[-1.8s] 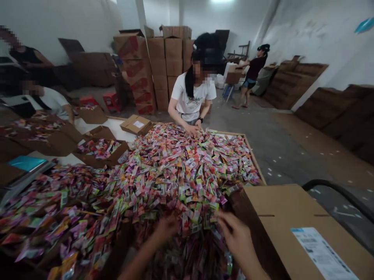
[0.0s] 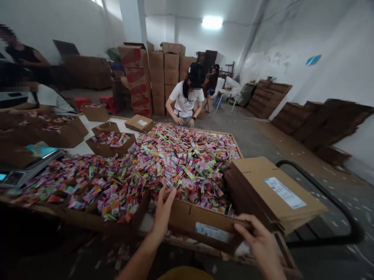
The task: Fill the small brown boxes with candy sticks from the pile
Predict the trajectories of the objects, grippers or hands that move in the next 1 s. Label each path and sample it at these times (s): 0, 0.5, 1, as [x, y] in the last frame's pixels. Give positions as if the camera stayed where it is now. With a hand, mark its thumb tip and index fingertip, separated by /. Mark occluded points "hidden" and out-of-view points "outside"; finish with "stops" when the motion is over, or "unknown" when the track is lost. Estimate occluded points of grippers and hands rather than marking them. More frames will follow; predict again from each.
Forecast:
small brown cardboard box with white label: [203, 226] [191, 239] [185, 246]
left hand: [172, 191]/[167, 186] [180, 235]/[171, 209] [174, 231]/[174, 226]
right hand: [236, 226]/[238, 224] [209, 220]/[208, 219] [198, 254]/[201, 221]

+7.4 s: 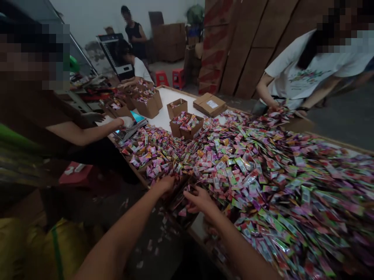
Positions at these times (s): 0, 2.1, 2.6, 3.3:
left hand: [175, 191]/[178, 184] [351, 277]/[311, 238] [259, 255]/[240, 232] [236, 257]/[240, 251]
right hand: [182, 192]/[186, 188] outside outside outside

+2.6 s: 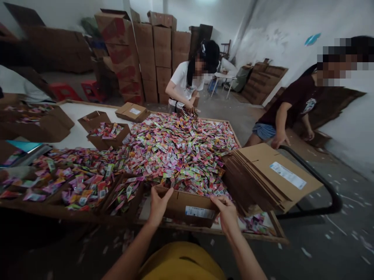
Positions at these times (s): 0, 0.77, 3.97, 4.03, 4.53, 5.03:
small brown cardboard box with white label: [188, 207] [176, 216] [183, 197] [185, 197] [197, 194] [204, 208]
handful of wrapped candy sticks: hidden hidden [187, 177] [189, 179] [198, 182] [206, 194]
left hand: [170, 189]/[162, 186] [166, 205]/[170, 200] [182, 183]/[182, 170] [184, 186]/[187, 171] unknown
right hand: [212, 196]/[214, 199] [188, 233]/[188, 207] [200, 185]/[197, 178] [200, 181]/[195, 172] [204, 183]/[198, 176] [213, 214]/[212, 204]

